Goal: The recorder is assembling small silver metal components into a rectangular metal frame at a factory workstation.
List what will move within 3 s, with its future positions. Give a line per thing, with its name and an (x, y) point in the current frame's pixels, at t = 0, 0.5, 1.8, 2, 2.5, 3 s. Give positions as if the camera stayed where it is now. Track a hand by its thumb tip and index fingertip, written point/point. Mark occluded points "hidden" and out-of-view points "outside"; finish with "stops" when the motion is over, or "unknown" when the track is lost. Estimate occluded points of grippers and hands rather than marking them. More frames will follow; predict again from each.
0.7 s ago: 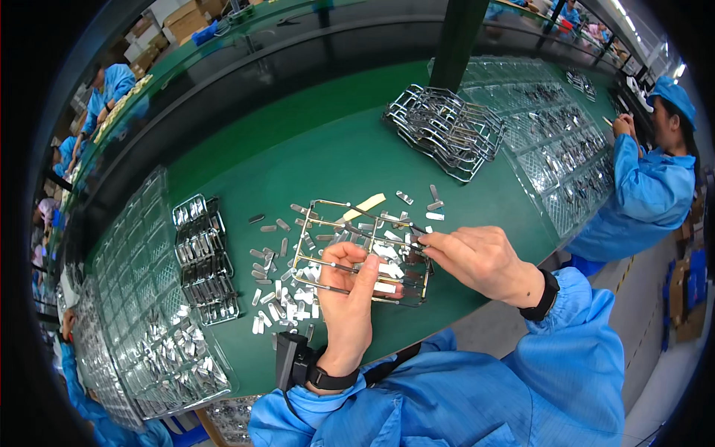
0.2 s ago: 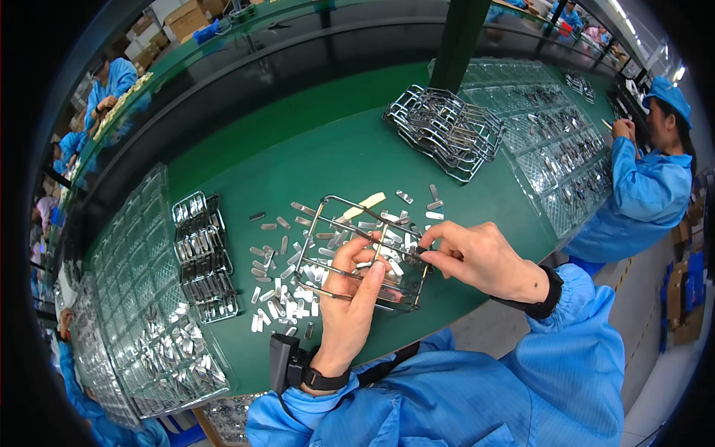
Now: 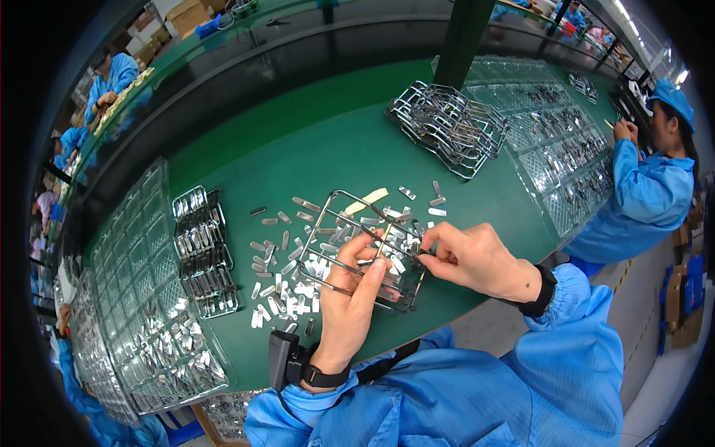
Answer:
rectangular metal wire frame: (362, 249) (360, 247) (347, 252) (344, 253) (351, 268) (360, 267)
small silver metal piece: hidden hidden (436, 211) (400, 263) (413, 231) (421, 233)
left hand: (381, 263)/(375, 232) (375, 254)/(367, 227) (347, 257)/(341, 231) (352, 258)/(343, 231) (371, 271)/(347, 236) (375, 273)/(353, 240)
right hand: (426, 259)/(432, 246) (430, 250)/(442, 252) (440, 202)/(446, 199) (412, 264)/(424, 258) (416, 240)/(425, 238) (426, 222)/(424, 235)

